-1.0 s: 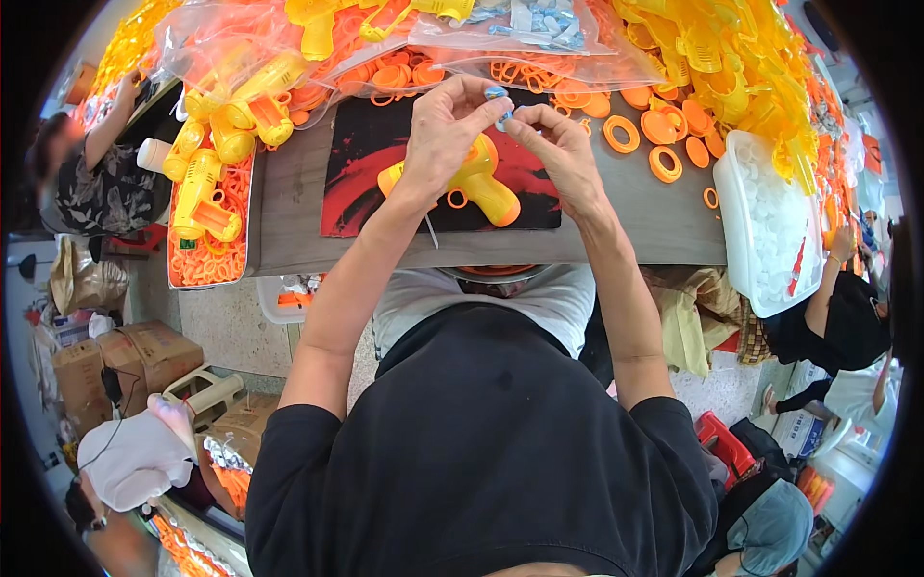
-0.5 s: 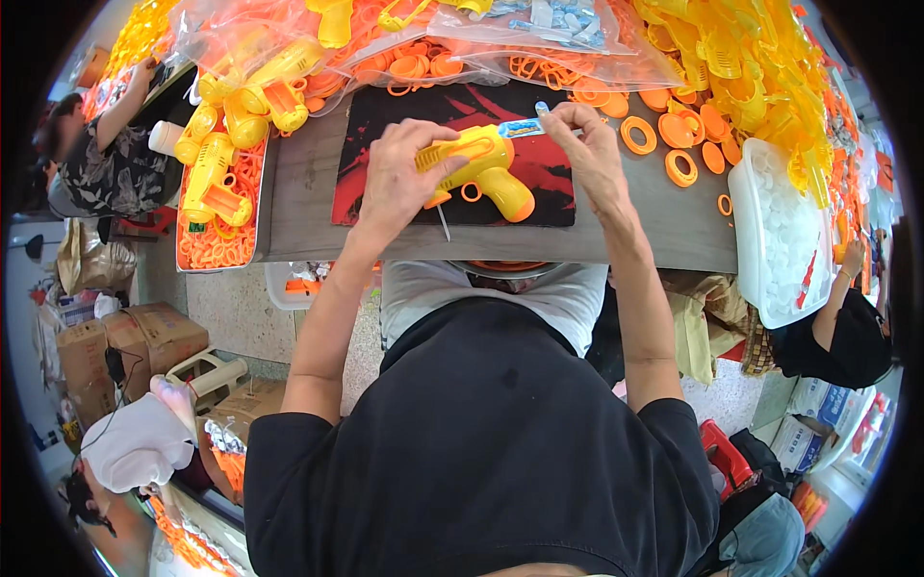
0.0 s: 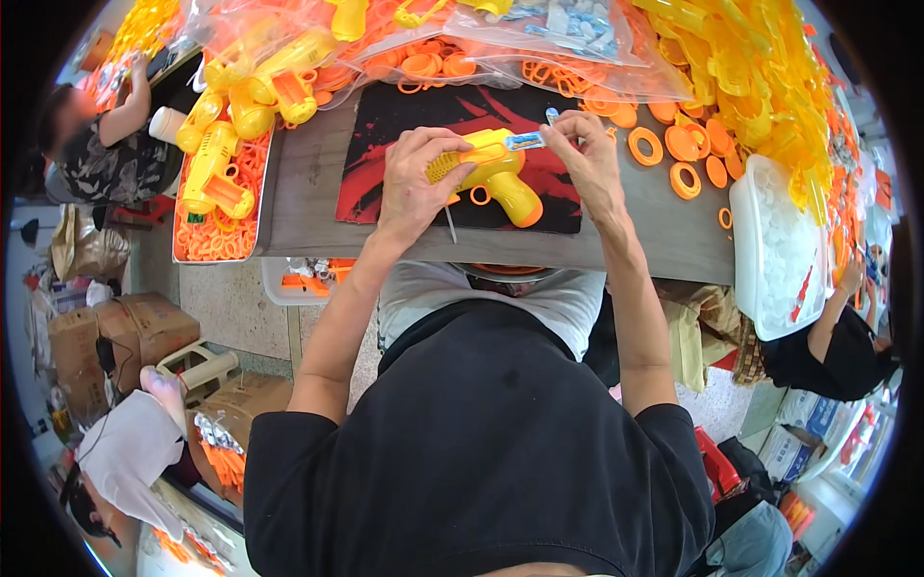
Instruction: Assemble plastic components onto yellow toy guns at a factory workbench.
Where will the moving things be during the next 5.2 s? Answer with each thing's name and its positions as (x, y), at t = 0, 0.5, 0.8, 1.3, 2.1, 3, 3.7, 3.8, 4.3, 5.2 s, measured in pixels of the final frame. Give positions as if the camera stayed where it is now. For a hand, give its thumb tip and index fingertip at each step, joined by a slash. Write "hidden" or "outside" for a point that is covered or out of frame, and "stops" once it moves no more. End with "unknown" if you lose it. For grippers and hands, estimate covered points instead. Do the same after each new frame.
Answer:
yellow toy gun: (485, 162) (485, 164) (483, 161) (487, 163) (613, 313) hidden hidden hidden hidden hidden
blue and white sticker: (524, 141) (488, 154) (472, 157) (483, 157) (635, 315) hidden hidden hidden hidden hidden
yellow toy gun: (231, 63) (231, 63) (231, 63) (231, 63) (231, 63) (231, 63) (231, 63) (227, 66) (177, 149) (506, 146)
orange plastic ring cap: (684, 179) (684, 179) (684, 179) (684, 179) (684, 179) (684, 179) (684, 179) (684, 179) (681, 179) (581, 138)
left hand: (469, 168)/(466, 148) (472, 169)/(467, 152) (473, 168)/(466, 149) (476, 171)/(469, 153) (418, 181)/(425, 155) (325, 129)/(321, 117) (222, 49)/(238, 30) (211, 50)/(219, 33) (148, 155)/(164, 136) (511, 185)/(507, 116)
right hand: (542, 134)/(548, 141) (507, 139)/(521, 137) (505, 171)/(483, 156) (493, 144)/(488, 135) (628, 331)/(641, 299) (646, 276)/(660, 272) (597, 222)/(596, 216) (606, 221)/(607, 213) (672, 196)/(684, 184) (574, 166)/(572, 116)

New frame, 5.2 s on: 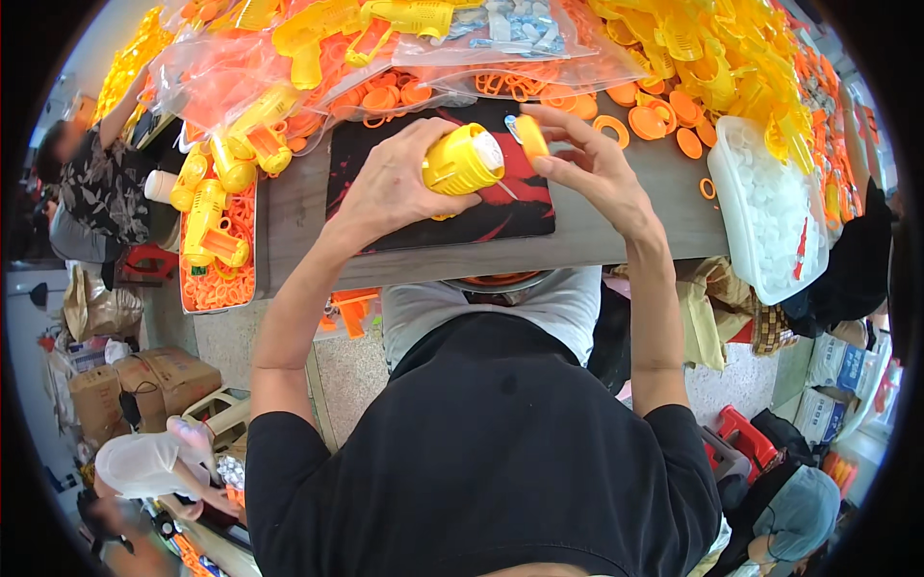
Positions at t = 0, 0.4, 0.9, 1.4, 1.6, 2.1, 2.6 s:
yellow toy gun: (459, 162) (484, 150) (483, 144) (504, 217) (487, 207) (379, 254) (404, 256)
orange plastic ring cap: (531, 138) (518, 132) (515, 127) (532, 210) (511, 200) (348, 202) (363, 205)
clear plastic bag of blue stickers and orange parts: (520, 35) (520, 35) (520, 35) (520, 35) (520, 35) (520, 35) (501, 15)
left hand: (475, 197)/(460, 132) (496, 188)/(486, 127) (495, 182)/(494, 98) (500, 244)/(533, 182) (487, 240)/(520, 167) (326, 233)/(379, 196) (339, 238)/(393, 208)
right hand: (531, 167)/(524, 119) (523, 151)/(503, 102) (523, 155)/(507, 101) (515, 160)/(486, 166) (498, 138)/(470, 155) (597, 106)/(603, 108) (558, 20)/(550, 1)

